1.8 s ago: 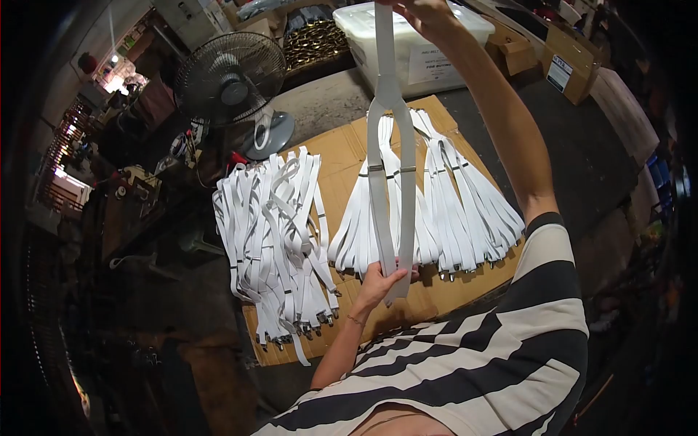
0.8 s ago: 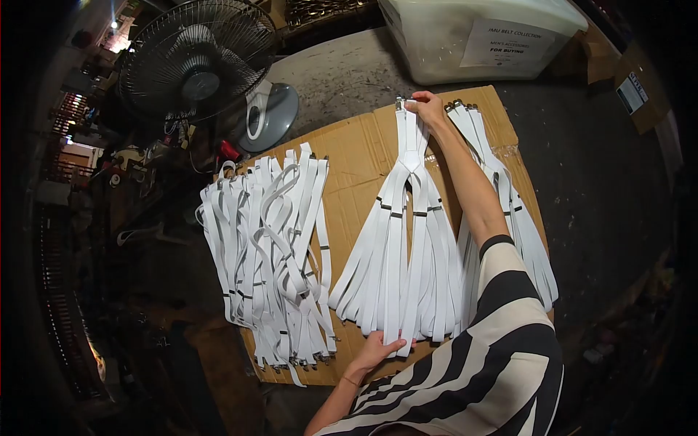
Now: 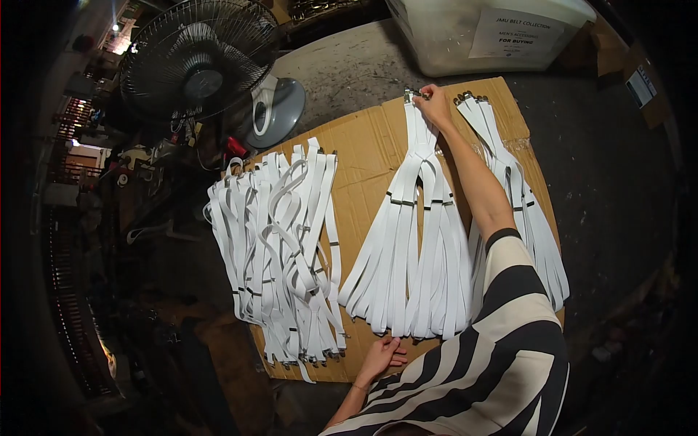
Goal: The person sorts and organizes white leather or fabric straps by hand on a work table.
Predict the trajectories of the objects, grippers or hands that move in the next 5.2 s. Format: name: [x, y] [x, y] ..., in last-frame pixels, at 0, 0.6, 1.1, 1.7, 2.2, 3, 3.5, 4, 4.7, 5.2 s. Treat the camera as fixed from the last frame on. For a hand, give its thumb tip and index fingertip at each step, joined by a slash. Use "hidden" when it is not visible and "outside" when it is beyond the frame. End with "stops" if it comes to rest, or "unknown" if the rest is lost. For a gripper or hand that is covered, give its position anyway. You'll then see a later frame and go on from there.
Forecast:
white Y-shaped suspenders with metal clips: hidden hidden [265, 334] [235, 346] [239, 371] outside outside outside outside outside
left hand: [398, 338]/[403, 343] [383, 352]/[377, 347] [300, 353]/[284, 348] [255, 351]/[256, 346] [256, 377]/[275, 376] outside outside outside outside outside
right hand: [417, 96]/[424, 92] [415, 220]/[412, 212] [311, 338]/[314, 330] [272, 373]/[284, 370] [264, 392]/[263, 387] [323, 431]/[320, 426] outside outside outside [495, 418]/[492, 414]

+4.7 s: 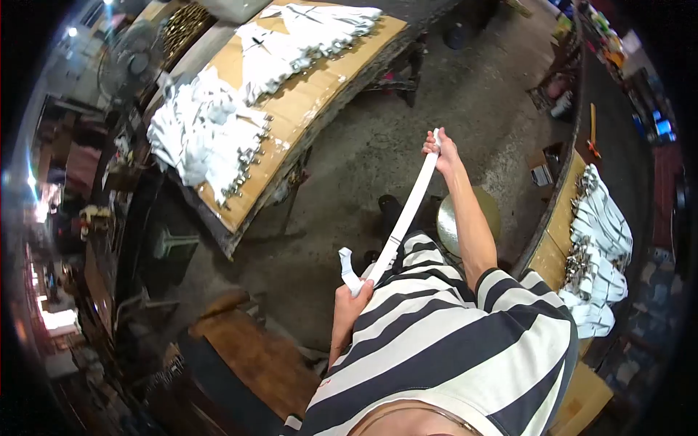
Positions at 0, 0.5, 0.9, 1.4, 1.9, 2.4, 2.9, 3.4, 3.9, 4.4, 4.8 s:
white Y-shaped suspenders with metal clips: [393, 242] [389, 137] [385, 98] [372, 99] [379, 113] [379, 91] [409, 84] [425, 84] [432, 107] [489, 169] [495, 160]
left hand: [369, 280]/[369, 290] [363, 167]/[363, 179] [358, 132]/[359, 145] [352, 143]/[353, 155] [359, 137]/[359, 150] [366, 115]/[365, 117] [391, 91]/[395, 104] [387, 82]/[378, 93] [378, 85]/[374, 80] [372, 111]/[374, 96] [372, 83]/[383, 71]
right hand: [441, 127]/[431, 133] [442, 78]/[433, 77] [431, 53]/[423, 54] [415, 43]/[408, 43] [423, 66]/[417, 66] [429, 47]/[422, 48] [441, 48]/[438, 46] [487, 27]/[486, 25] [497, 18]/[496, 17] [557, 42]/[556, 41] [580, 57]/[578, 56]

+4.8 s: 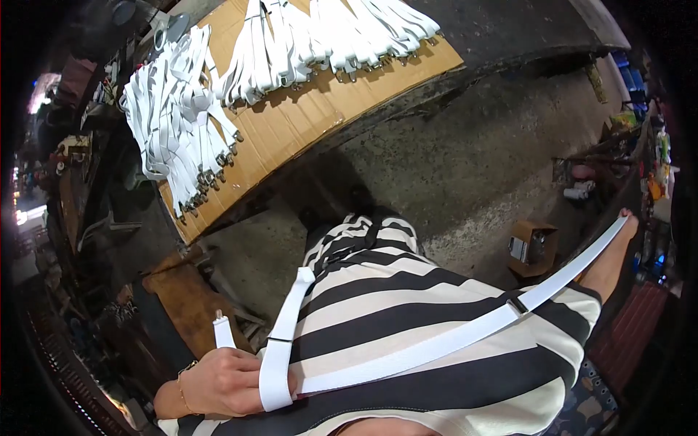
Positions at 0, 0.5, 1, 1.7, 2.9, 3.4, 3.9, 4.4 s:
white Y-shaped suspenders with metal clips: [420, 352] [386, 230] [363, 199] [376, 193] [405, 209] [431, 230] [477, 390] [445, 265]
left hand: [278, 394]/[296, 379] [344, 258]/[336, 256] [368, 221]/[358, 225] [360, 217]/[348, 235] [376, 234]/[361, 246] [360, 282]/[336, 286] outside [296, 338]/[257, 336]
right hand: [623, 215]/[622, 214] [484, 177]/[479, 177] [410, 185]/[410, 194] [407, 145]/[400, 144] [500, 135]/[493, 133] [561, 130]/[563, 131] [653, 187]/[654, 188] [607, 144]/[607, 142]

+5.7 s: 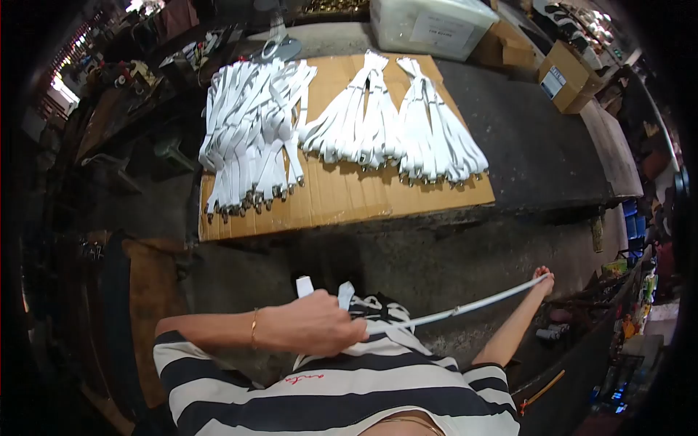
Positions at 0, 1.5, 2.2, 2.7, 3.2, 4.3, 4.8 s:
white Y-shaped suspenders with metal clips: [420, 320] [389, 287] [403, 289] [413, 294] [421, 311] [408, 351] [427, 344]
left hand: [360, 338]/[337, 330] [397, 277]/[402, 284] [396, 297]/[397, 299] [392, 308]/[394, 311] [401, 328]/[383, 326] [339, 389]/[323, 376] [367, 376]/[353, 365]
right hand: [552, 273]/[547, 269] [419, 275]/[399, 273] [442, 251]/[436, 251] [492, 271]/[488, 270] [497, 289]/[493, 286] [578, 319]/[576, 317] [570, 313]/[567, 310]

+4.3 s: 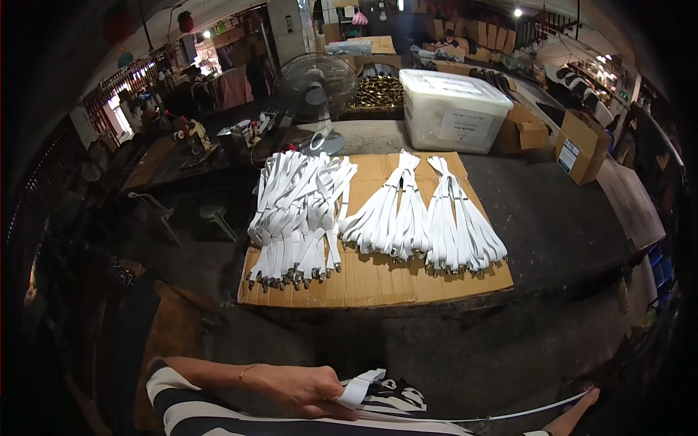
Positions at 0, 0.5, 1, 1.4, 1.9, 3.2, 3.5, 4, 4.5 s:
white Y-shaped suspenders with metal clips: [420, 419] [440, 415] [425, 387] [423, 354] [417, 344] [489, 219] [517, 188] [475, 167] [452, 189]
left hand: [351, 416]/[338, 409] [377, 413]/[366, 404] [414, 388]/[406, 381] [422, 385]/[420, 383] [413, 377]/[409, 374] [466, 246]/[473, 243] [505, 227]/[516, 238] [489, 223]/[491, 229] [470, 239]/[472, 244]
right hand: [599, 379]/[597, 378] [592, 377]/[589, 375] [454, 391]/[446, 392] [462, 341]/[452, 344] [434, 335]/[418, 347] [515, 138]/[511, 142] [537, 105]/[531, 105] [472, 117]/[469, 119] [440, 155]/[440, 157]

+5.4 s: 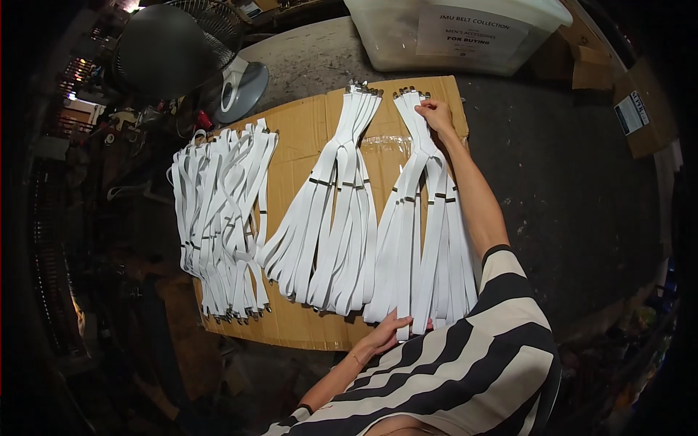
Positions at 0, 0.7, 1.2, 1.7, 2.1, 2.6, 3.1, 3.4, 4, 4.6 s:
left hand: [413, 318]/[421, 315] [406, 333]/[414, 339] [399, 331]/[405, 342] [392, 338]/[396, 344] [389, 348]/[392, 351] [382, 350]/[383, 353] [337, 374]/[341, 368] [293, 401]/[292, 394] [290, 396]/[290, 392] [266, 360]/[261, 350]
right hand: [416, 108]/[420, 105] [435, 123]/[433, 131] [426, 146]/[430, 134] [436, 176]/[448, 155] [432, 189]/[438, 169] unknown

